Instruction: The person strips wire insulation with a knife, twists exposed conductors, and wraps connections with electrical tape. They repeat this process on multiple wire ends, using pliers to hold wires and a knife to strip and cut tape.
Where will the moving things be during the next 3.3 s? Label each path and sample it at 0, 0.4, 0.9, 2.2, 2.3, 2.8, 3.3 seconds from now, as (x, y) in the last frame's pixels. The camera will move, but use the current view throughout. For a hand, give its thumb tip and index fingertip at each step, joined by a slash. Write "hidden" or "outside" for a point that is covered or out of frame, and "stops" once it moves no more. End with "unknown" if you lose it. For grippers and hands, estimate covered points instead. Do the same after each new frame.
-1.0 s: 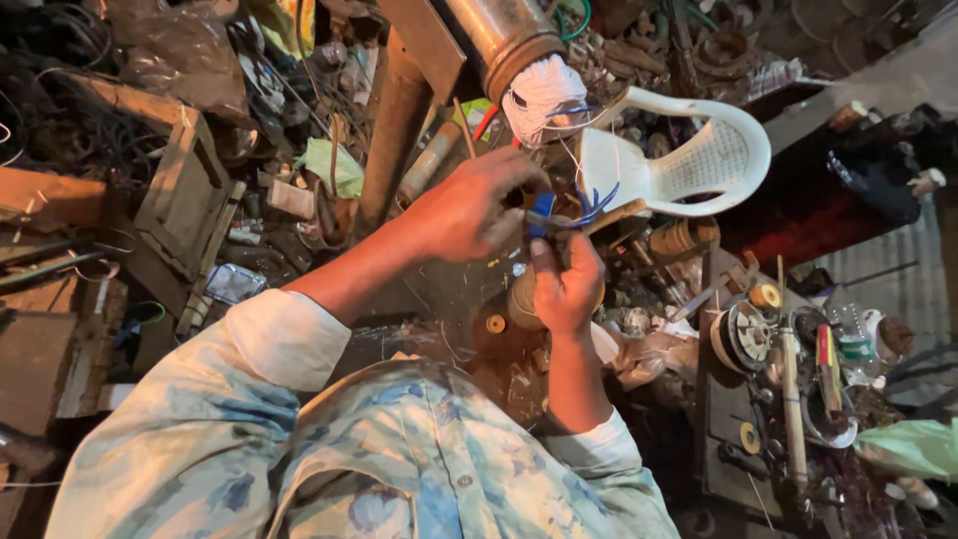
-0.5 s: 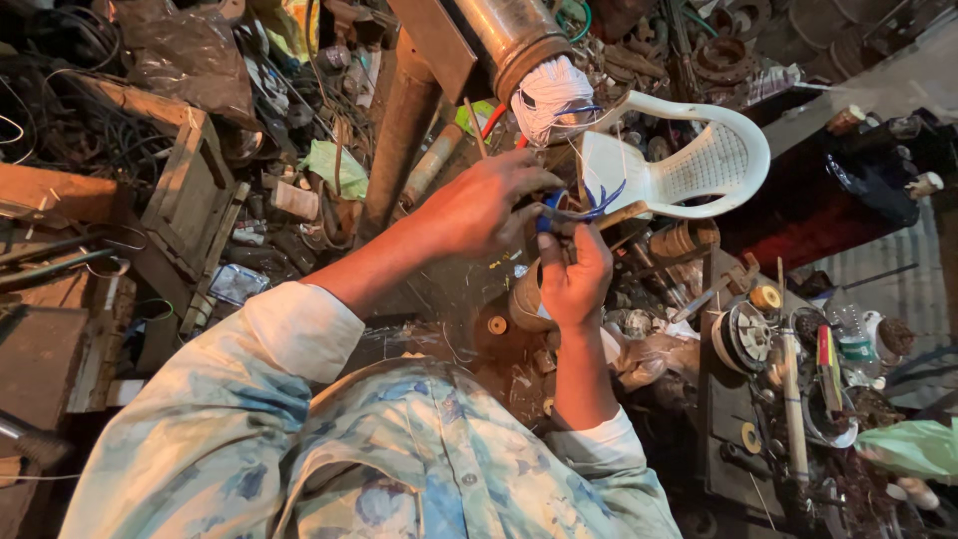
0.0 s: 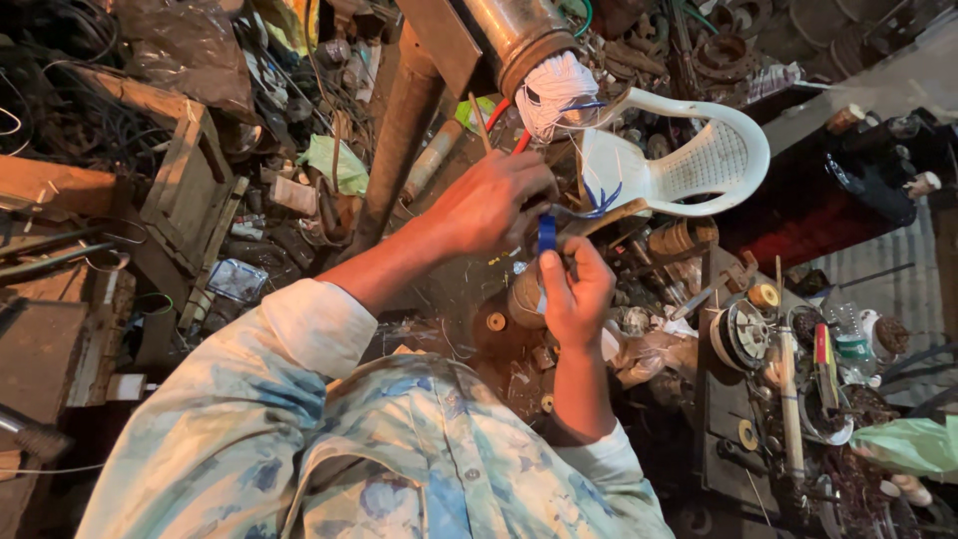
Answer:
blue electrical tape roll: (546, 235) (568, 201) (575, 186) hidden hidden hidden hidden
cable with blue taped wire ends: (585, 214) (605, 201) (595, 207) (560, 153) (560, 153) hidden hidden
left hand: (531, 213)/(543, 191) (544, 233)/(541, 203) (559, 208)/(540, 198) (400, 223)/(364, 169) (290, 268)/(235, 234) outside outside
right hand: (547, 251)/(546, 248) (594, 241)/(585, 203) (550, 194)/(558, 187) (481, 243)/(474, 238) (467, 239)/(460, 236) (423, 232)/(416, 232) (422, 239)/(415, 236)

